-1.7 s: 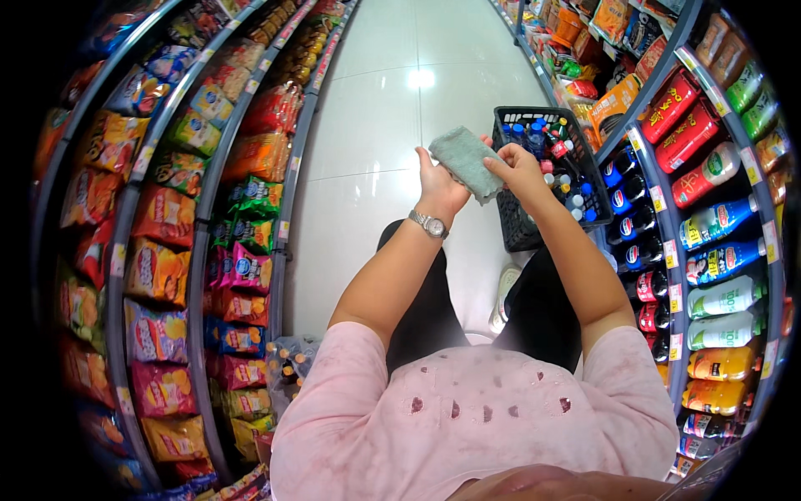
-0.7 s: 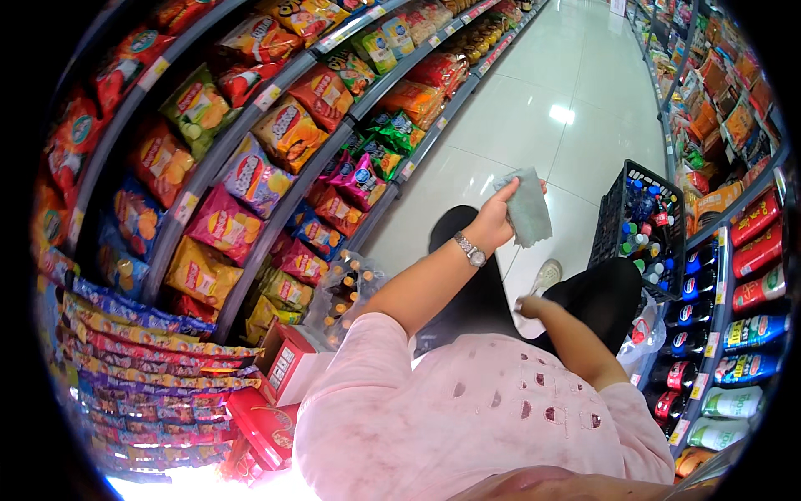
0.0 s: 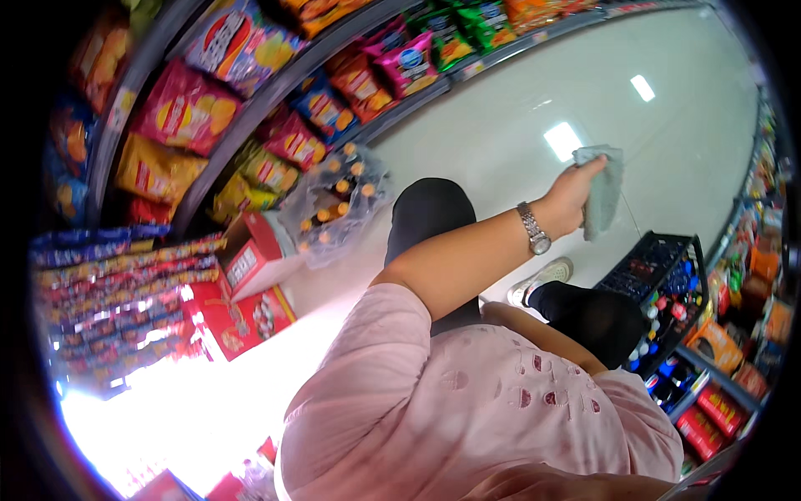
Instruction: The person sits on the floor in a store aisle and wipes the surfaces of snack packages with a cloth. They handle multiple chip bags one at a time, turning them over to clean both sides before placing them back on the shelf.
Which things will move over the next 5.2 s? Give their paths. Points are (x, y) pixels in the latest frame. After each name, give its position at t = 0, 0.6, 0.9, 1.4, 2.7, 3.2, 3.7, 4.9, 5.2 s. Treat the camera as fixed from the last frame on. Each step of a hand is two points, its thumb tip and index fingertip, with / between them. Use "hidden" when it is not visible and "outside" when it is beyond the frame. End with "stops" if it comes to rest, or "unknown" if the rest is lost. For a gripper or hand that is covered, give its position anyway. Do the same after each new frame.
gray-green cloth: (602, 190) (540, 225) (518, 245) (354, 304) (240, 231) (222, 252) (218, 257) (234, 254) (249, 246)
orange drink bottle: hidden hidden hidden hidden hidden (339, 209) (311, 215) (227, 223) (242, 206)
left hand: (602, 159)/(617, 167) (538, 195)/(554, 202) (504, 217)/(526, 218) (334, 294)/(366, 279) (216, 234)/(228, 217) (198, 257)/(205, 237) (195, 263)/(201, 242) (200, 256)/(199, 234) (207, 243)/(215, 220)
right hand: (477, 323)/(477, 320) (456, 301)/(455, 296) (483, 257)/(485, 251) (474, 225)/(469, 236) (318, 205)/(316, 198) (340, 211)/(333, 201) (312, 211)/(305, 200) (268, 172)/(270, 175) (273, 147)/(279, 147)

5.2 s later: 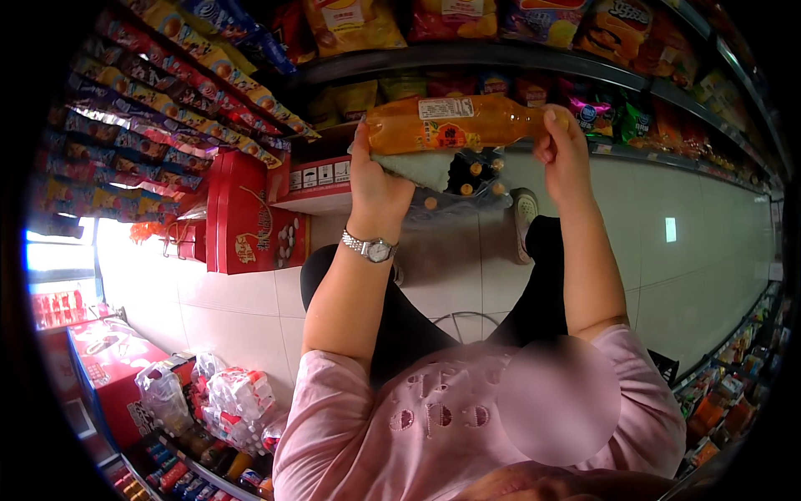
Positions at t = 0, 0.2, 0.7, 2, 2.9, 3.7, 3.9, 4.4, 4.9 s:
gray-green cloth: (418, 167) (442, 185) (460, 148) (418, 162) (443, 147) (462, 143) (463, 145) (484, 150) (480, 149)
orange drink bottle: (459, 124) (494, 131) (480, 175) (490, 152) hidden hidden hidden hidden hidden
left hand: (364, 125)/(390, 109) (390, 125)/(416, 120) (468, 149)/(469, 138) (380, 135)/(409, 131) (401, 120)/(429, 113) (414, 114)/(449, 116) (417, 112)/(457, 112) (444, 117)/(475, 120) (440, 118)/(472, 115)
right hand: (553, 111)/(546, 113) (582, 107)/(573, 106) (491, 165)/(505, 150) (506, 132)/(518, 121) (430, 179)/(432, 160) (369, 165)/(369, 143) (352, 168)/(355, 149) (346, 178)/(344, 167) (354, 228)/(350, 219)

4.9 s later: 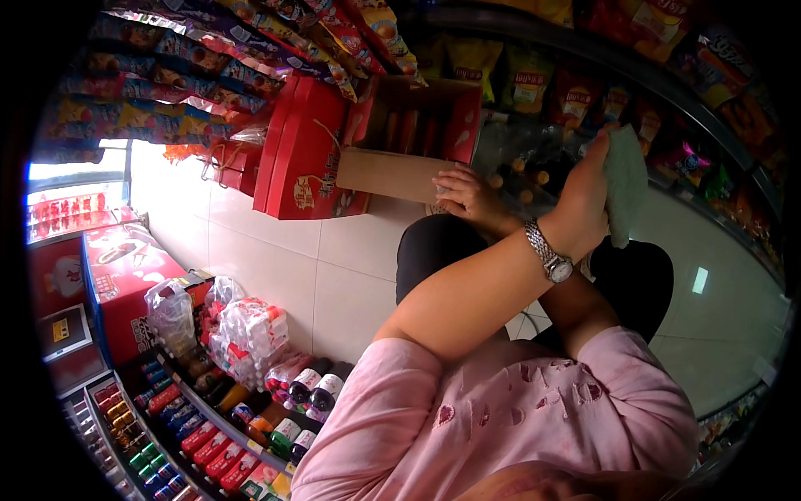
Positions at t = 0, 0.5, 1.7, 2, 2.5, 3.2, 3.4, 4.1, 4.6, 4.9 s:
gray-green cloth: (626, 184) (615, 175) (346, 110) (446, 138) (473, 125) (452, 109) (461, 105) (454, 113) (455, 107) (458, 104)
open red cardboard box: (411, 138) (412, 126) (373, 136) stops
yellow strip of snack packets: (388, 35) (388, 35) (421, 9) (413, 55) (435, 41) (429, 54) (454, 35) (450, 47) (417, 38) (417, 34)
left hand: (600, 133)/(625, 139) (587, 125)/(617, 135) (301, 129)/(328, 91) (381, 101)/(419, 86) (475, 98)/(473, 78) (437, 76)/(433, 61) (450, 79)/(450, 60) (463, 84)/(447, 58) (460, 79)/(452, 59) (464, 80)/(458, 65)
right hand: (442, 202)/(438, 191) (454, 197)/(446, 184) (469, 105)/(454, 98) (545, 172)/(519, 165) (536, 181)/(519, 171) (529, 196)/(517, 166) (551, 187)/(519, 172) (563, 171)/(525, 173) (518, 196)/(510, 173) (517, 192)/(513, 168)

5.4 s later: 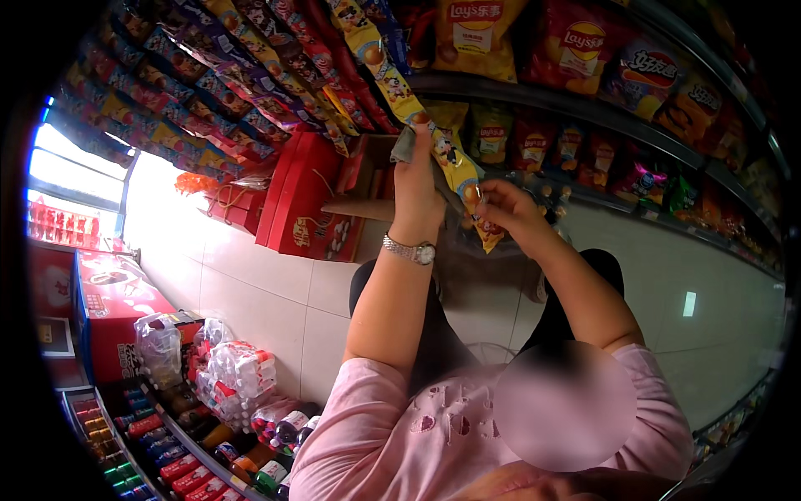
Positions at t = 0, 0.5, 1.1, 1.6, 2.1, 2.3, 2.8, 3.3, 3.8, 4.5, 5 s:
gray-green cloth: (429, 160) (423, 170) (410, 161) (428, 162) (436, 151) (434, 151) (433, 152) (440, 140) (459, 147) (420, 130) (435, 150)
yellow strip of snack packets: (403, 98) (406, 75) (343, 33) stops
yellow Lay's chip bag: (476, 35) (476, 35) (476, 35) (476, 35) (476, 35) (465, 22) (467, 30) (526, 164) (529, 183) (512, 167) (517, 159)
left hand: (420, 129)/(433, 129) (387, 155)/(407, 147) (381, 149)/(399, 138) (387, 149)/(407, 137) (392, 137)/(411, 126) (390, 137)/(409, 126) (391, 137)/(409, 124) (430, 120)/(446, 117) (456, 129)/(470, 124) (436, 118)/(442, 116) (423, 122)/(444, 120)
right hand: (478, 207)/(473, 193) (482, 177)/(481, 174) (431, 192)/(435, 161) (464, 164)/(469, 147) (509, 46)/(528, 29) (505, 17)/(520, 8) (529, 10)/(524, 8) (587, 96)/(571, 88) (566, 134)/(556, 132) (539, 167)/(523, 148) (542, 174)/(528, 145)

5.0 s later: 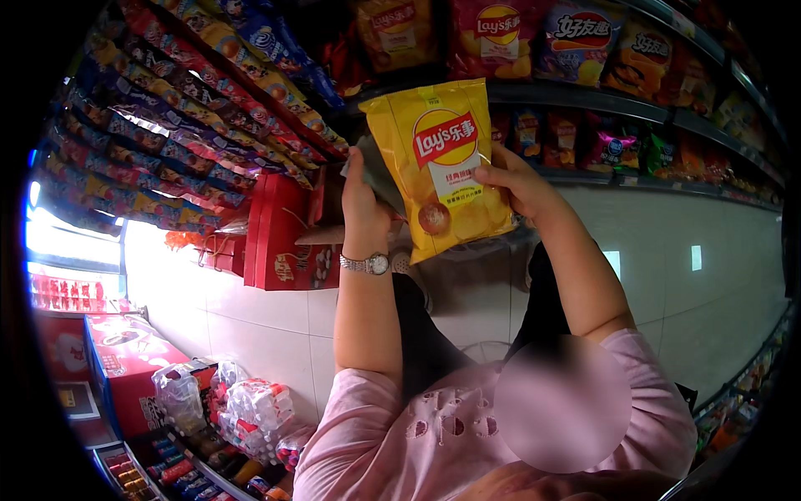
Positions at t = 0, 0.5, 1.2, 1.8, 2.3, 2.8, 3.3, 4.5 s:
gray-green cloth: (374, 172) (393, 162) (436, 198) (438, 198) (442, 242) (445, 228) (441, 229) (446, 225)
yellow Lay's chip bag: (441, 165) (479, 115) (463, 109) (449, 113) (375, 129) (373, 132) (380, 133) (397, 141)
left hand: (356, 149)/(379, 141) (395, 158)/(395, 145) (430, 165)/(425, 150) (413, 158)/(414, 136) (396, 157)/(436, 143) (395, 151)/(441, 139) (390, 147)/(449, 140) (401, 150)/(463, 148)
right hand: (474, 172)/(462, 146) (487, 142)/(508, 112) (481, 145)/(490, 116) (447, 179)/(476, 132) (442, 233)/(425, 209) (510, 145)/(499, 120) (500, 142)/(489, 136) (496, 138)/(489, 140)

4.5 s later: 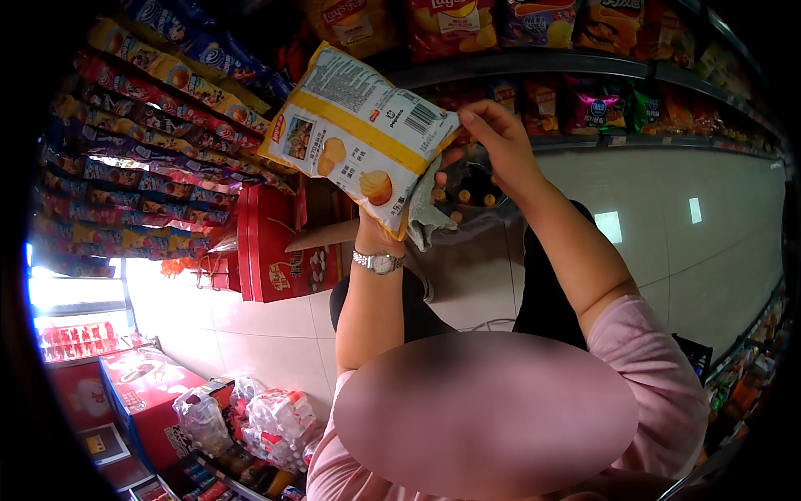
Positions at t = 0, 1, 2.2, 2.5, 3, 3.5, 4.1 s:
gray-green cloth: (427, 213) (427, 211) (412, 180) (427, 184) (407, 173) (401, 166) (404, 167)
yellow Lay's chip bag: (359, 135) (357, 134) (436, 96) (442, 104) (391, 80) (353, 22) (355, 27)
left hand: (369, 143)/(433, 130) (368, 143)/(430, 131) (385, 145)/(393, 132) (396, 158)/(412, 143) (372, 157)/(386, 146) (358, 154)/(376, 147) (362, 153)/(375, 144)
right hand: (466, 115)/(459, 118) (466, 116)/(460, 118) (464, 133)/(464, 102) (456, 127)/(468, 101) (404, 105)/(425, 69) (365, 29)/(379, 1) (376, 48)/(396, 22)

